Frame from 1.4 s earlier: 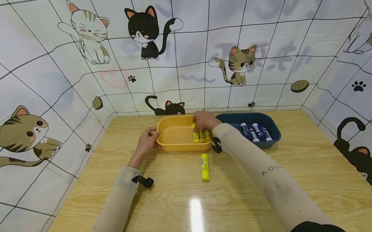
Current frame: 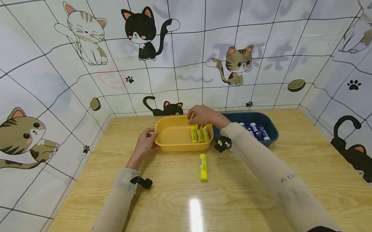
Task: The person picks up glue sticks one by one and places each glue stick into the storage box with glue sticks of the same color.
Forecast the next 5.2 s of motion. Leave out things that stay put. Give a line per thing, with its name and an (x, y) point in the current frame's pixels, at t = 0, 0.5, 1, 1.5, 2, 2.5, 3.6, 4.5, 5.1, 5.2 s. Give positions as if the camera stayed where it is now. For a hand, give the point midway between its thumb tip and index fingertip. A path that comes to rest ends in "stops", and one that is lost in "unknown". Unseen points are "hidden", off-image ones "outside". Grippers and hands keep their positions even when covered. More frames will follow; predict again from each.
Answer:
yellow glue stick: (203, 168) (203, 168) (203, 168) (200, 168) (198, 168) (199, 171) (199, 167) (192, 134) (186, 123) (186, 124)
right hand: (190, 122) (194, 131) (201, 154) (199, 158) (198, 163) (197, 165) (197, 163) (193, 128) (186, 116) (186, 118)

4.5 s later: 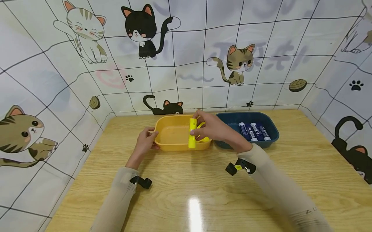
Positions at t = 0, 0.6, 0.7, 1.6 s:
yellow glue stick: (192, 133) (186, 122) (186, 124) (188, 132)
right hand: (193, 128) (186, 116) (186, 117) (188, 126)

